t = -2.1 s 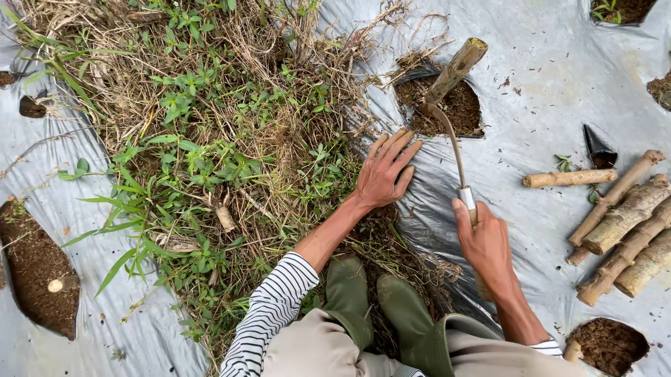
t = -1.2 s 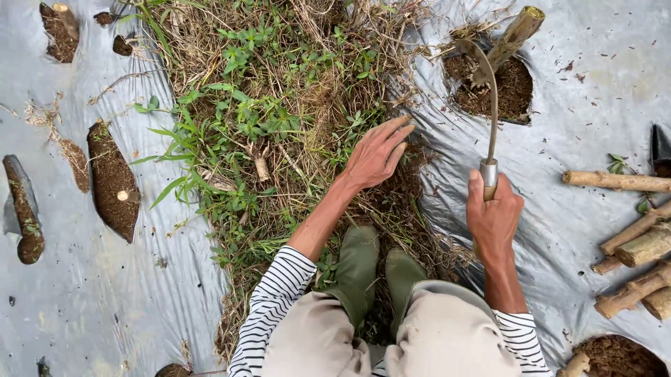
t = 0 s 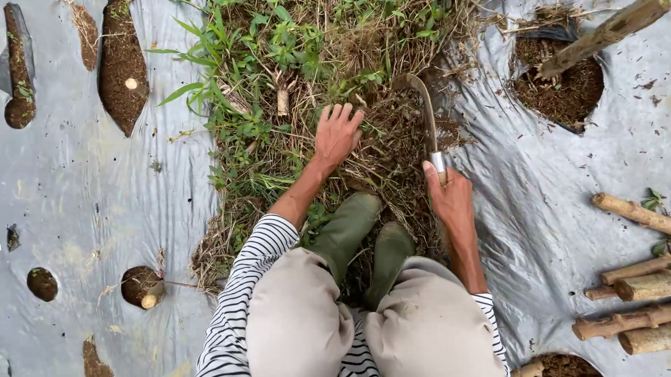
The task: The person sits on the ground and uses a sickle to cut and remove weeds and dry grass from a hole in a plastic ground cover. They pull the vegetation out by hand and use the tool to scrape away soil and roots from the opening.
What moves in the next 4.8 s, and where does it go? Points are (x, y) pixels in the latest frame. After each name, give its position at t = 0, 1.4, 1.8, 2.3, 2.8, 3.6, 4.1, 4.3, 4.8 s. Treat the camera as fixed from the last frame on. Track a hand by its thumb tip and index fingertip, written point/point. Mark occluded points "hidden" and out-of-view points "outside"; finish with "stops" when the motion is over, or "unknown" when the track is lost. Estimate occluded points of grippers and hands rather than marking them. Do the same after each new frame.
curved sickle with wooden handle: (435, 155) (449, 34) outside outside outside (616, 122) (615, 115) (616, 117) (592, 118)
left hand: (357, 127)/(359, 114) (408, 22)/(396, 32) (463, 18)/(463, 25) (494, 42)/(497, 48) (503, 36)/(498, 42) (483, 80)/(543, 65) (476, 83)/(532, 68) (476, 81)/(531, 70) (478, 97)/(527, 92)
right hand: (430, 164)/(436, 189) (437, 50)/(450, 81) outside/(484, 17) outside/(528, 32) (630, 46)/(587, 108) (583, 124)/(550, 133) (586, 119)/(555, 128) (586, 119)/(555, 127) (559, 114)/(526, 124)

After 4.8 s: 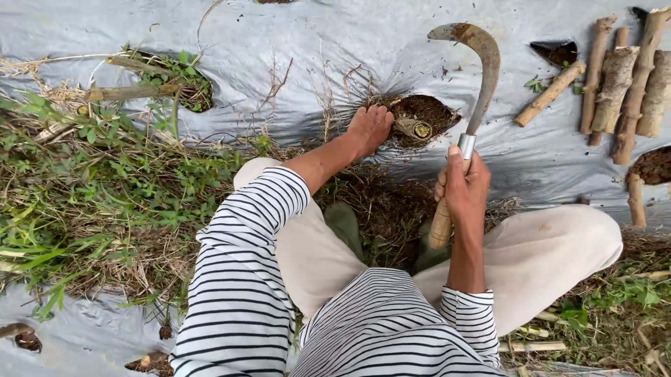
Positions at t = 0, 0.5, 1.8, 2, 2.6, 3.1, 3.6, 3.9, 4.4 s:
curved sickle with wooden handle: (471, 130) (469, 189) (421, 217) (405, 216) (400, 217) (394, 221) (400, 215) (405, 233) (396, 209)
left hand: (370, 146)/(385, 113) (378, 144)/(392, 118) (365, 160)/(381, 131) (368, 158)/(375, 133) (355, 151)/(361, 125) (351, 151)/(360, 127) (349, 147)/(361, 126) (350, 147)/(358, 126) (331, 158)/(366, 137)
right hand: (456, 147)/(450, 167) (439, 198)/(438, 208) (409, 231)/(412, 236) (395, 228)/(397, 242) (381, 228)/(379, 234) (375, 233)/(374, 243) (377, 225)/(375, 231) (379, 233)/(377, 251) (384, 226)/(383, 235)

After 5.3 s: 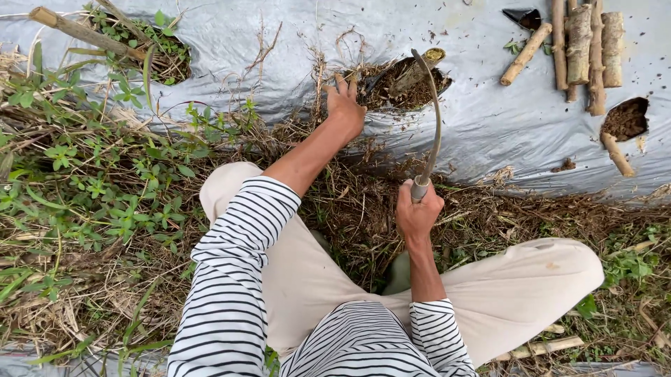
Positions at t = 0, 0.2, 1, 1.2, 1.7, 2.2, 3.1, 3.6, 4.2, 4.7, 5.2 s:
curved sickle with wooden handle: (429, 168) (398, 166) (394, 160) (417, 163) (393, 163) (406, 161) (416, 178) (424, 162) (442, 159) (410, 154) (480, 166)
left hand: (335, 126)/(356, 109) (336, 127)/(357, 108) (337, 131)/(359, 111) (337, 130)/(358, 110) (340, 126)/(359, 105) (340, 121)/(367, 101) (337, 124)/(365, 103) (358, 134)/(372, 108) (347, 152)/(374, 112) stops
right hand: (409, 176)/(408, 194) (389, 183)/(389, 195) (387, 178)/(386, 186) (396, 175)/(392, 189) (386, 180)/(385, 189) (402, 184)/(402, 190) (415, 199)/(424, 201) (413, 178)/(414, 191) (426, 173)/(423, 189) (396, 161)/(396, 176) (456, 180)/(427, 189)

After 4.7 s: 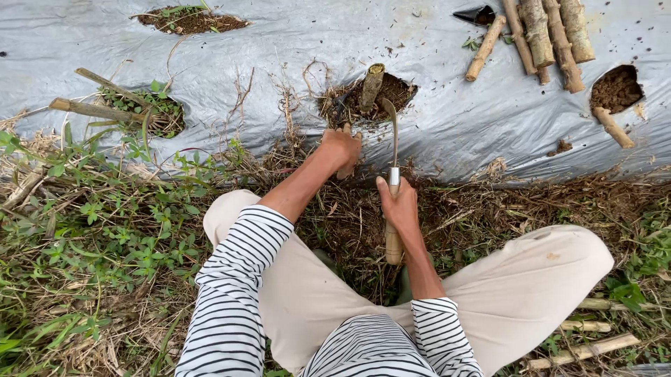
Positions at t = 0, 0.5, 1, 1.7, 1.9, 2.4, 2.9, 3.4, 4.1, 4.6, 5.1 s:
curved sickle with wooden handle: (395, 170) (449, 171) (426, 176) (397, 165) (397, 168) (399, 162) (401, 170) (402, 178) (421, 185) (382, 181) (378, 180)
left hand: (336, 177)/(358, 138) (336, 176)/(359, 140) (335, 179)/(362, 138) (338, 181)/(363, 138) (338, 180)/(362, 142) (338, 183)/(363, 142) (340, 183)/(363, 144) (334, 188)/(360, 142) (330, 194)/(365, 142) (320, 166)/(338, 129) (319, 170)/(340, 132)
right hand: (382, 179)/(387, 192) (427, 187)/(404, 201) (416, 189)/(411, 216) (393, 172)/(393, 199) (394, 172)/(395, 202) (393, 167)/(395, 193) (401, 174)/(400, 202) (401, 184)/(398, 212) (416, 198)/(413, 226) (379, 191)/(375, 207) (374, 188)/(374, 207)

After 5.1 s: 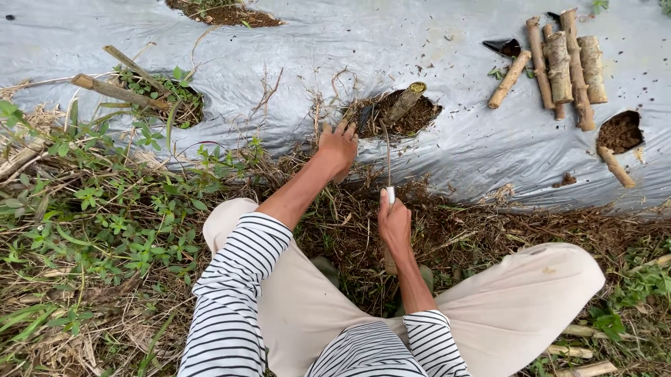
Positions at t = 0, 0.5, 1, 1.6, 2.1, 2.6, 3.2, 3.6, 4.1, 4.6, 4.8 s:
curved sickle with wooden handle: (390, 186) (391, 181) (396, 179) (408, 184) (411, 205) (423, 174) (415, 170) (414, 174) (436, 179) (443, 189) (440, 186)
thick mossy cassava stump: (406, 102) (406, 102) (406, 102) (406, 102) (406, 102) (406, 102) (406, 102) (406, 102) (406, 102) (395, 111) (381, 113)
left hand: (334, 171)/(357, 136) (334, 172)/(363, 139) (335, 176)/(367, 144) (333, 180)/(366, 141) (339, 177)/(368, 142) (343, 182)/(362, 137) (355, 192)/(357, 139) (362, 201)/(357, 139) (356, 166)/(360, 148) (392, 119)/(374, 116) (378, 119)/(363, 122)
right hand: (386, 194)/(383, 212) (390, 189)/(388, 210) (391, 190)/(398, 210) (404, 195)/(416, 211) (411, 213)/(411, 232) (423, 182)/(414, 193) (412, 174)/(412, 195) (412, 176)/(406, 198) (433, 182)/(427, 206) (439, 194)/(434, 219) (437, 191)/(431, 214)

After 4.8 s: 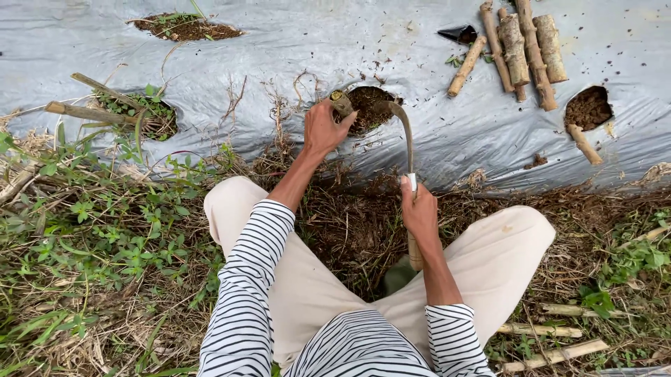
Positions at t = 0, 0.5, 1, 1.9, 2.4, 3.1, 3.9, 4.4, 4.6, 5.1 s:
curved sickle with wooden handle: (411, 172) (411, 165) (386, 163) (384, 173) (384, 178) (389, 178) (387, 164) (399, 172) (436, 166) (375, 169)
thick mossy cassava stump: (341, 105) (320, 118) (317, 115) (305, 120) (305, 118) (306, 113) (305, 121) (305, 120) (302, 121) (295, 121)
left hand: (349, 113)/(335, 118) (333, 117)/(318, 140) (332, 117)/(324, 107) (326, 113)/(313, 138) (315, 120)/(312, 128) (330, 128)/(334, 106) (328, 126)/(325, 116) (329, 126)/(328, 117) (329, 128)/(328, 118) (327, 127)/(322, 117)
right hand: (408, 176)/(406, 200) (404, 177)/(389, 191) (384, 165)/(377, 188) (381, 179)/(375, 201) (381, 182)/(373, 205) (383, 186)/(387, 208) (382, 171)/(387, 189) (394, 181)/(394, 205) (423, 178)/(402, 196) (365, 172)/(368, 198)

